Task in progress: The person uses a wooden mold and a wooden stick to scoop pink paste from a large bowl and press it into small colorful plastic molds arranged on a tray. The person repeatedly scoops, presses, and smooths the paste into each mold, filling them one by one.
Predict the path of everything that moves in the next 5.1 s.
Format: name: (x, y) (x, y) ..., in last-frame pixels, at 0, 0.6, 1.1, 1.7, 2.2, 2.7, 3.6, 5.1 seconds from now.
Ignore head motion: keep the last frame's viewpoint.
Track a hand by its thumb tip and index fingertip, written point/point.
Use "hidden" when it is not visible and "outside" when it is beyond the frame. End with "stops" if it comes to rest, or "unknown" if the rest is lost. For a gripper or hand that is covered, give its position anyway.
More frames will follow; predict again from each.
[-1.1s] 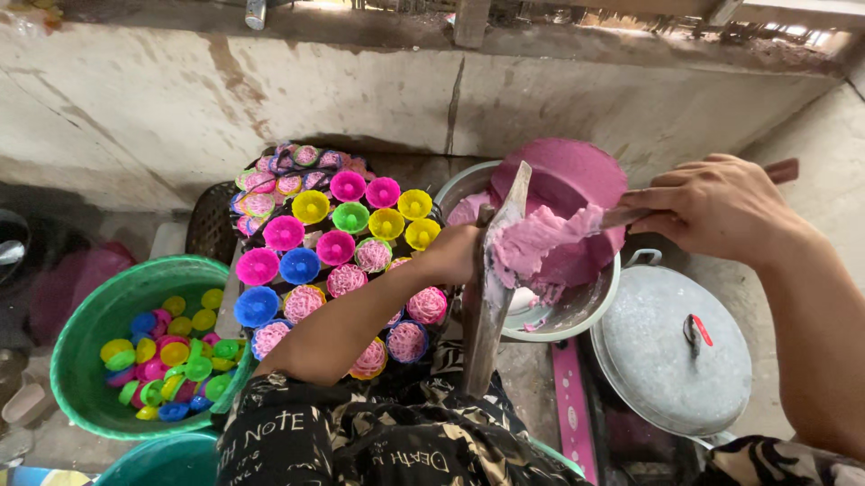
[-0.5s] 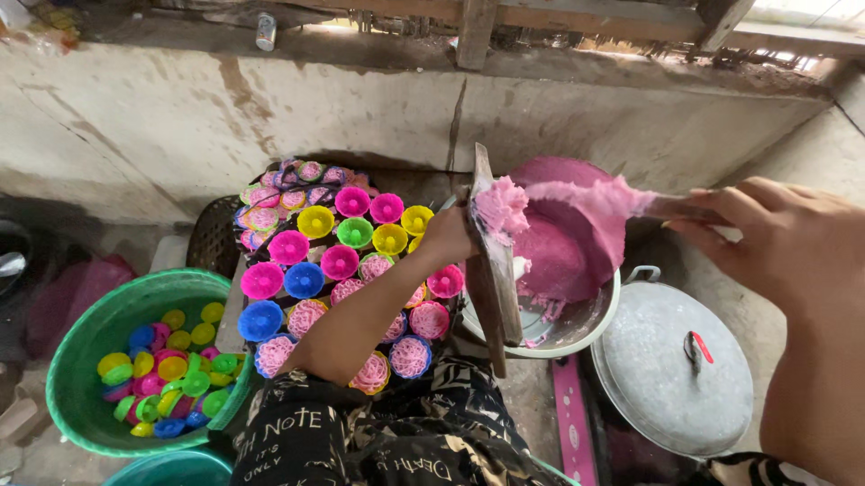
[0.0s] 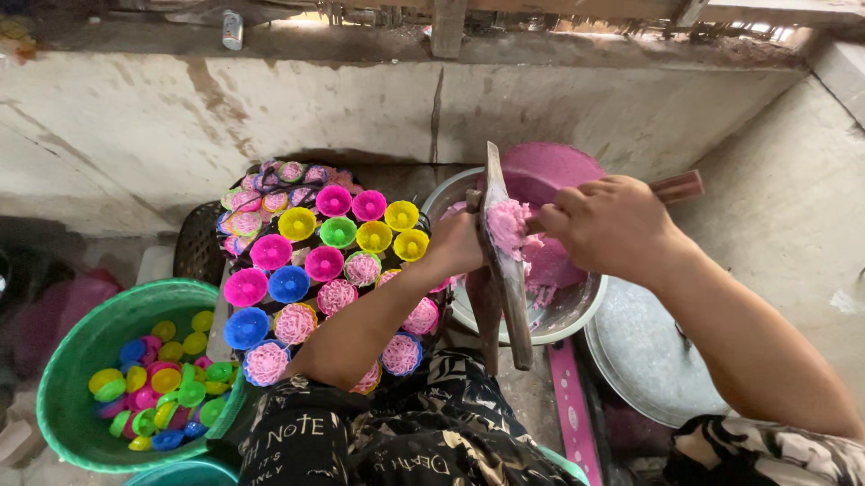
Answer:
wooden press mold: (506, 251) (454, 229) (499, 262) (472, 233) (482, 231) (475, 228) (435, 217) (408, 246)
flat wooden stick: (601, 211) (617, 208) (620, 211) (606, 215) (576, 214) (558, 225) (557, 248) (473, 325)
wooden plunger with white cylinder: (482, 300) (482, 300) (482, 300) (482, 300) (482, 300) (482, 300) (482, 300) (419, 221)
left hand: (491, 245)/(483, 234) (460, 215)/(464, 203) (486, 256)/(481, 248) (470, 219)/(458, 188) (480, 213)/(482, 196) (474, 223)/(474, 207) (450, 222)/(452, 213) (409, 275)/(392, 238)
right hand: (558, 229)/(553, 214) (600, 220)/(621, 205) (573, 239)/(587, 218) (614, 222)/(627, 203) (574, 228)/(584, 217) (551, 236)/(562, 224) (566, 257)/(566, 249) (459, 326)/(487, 224)

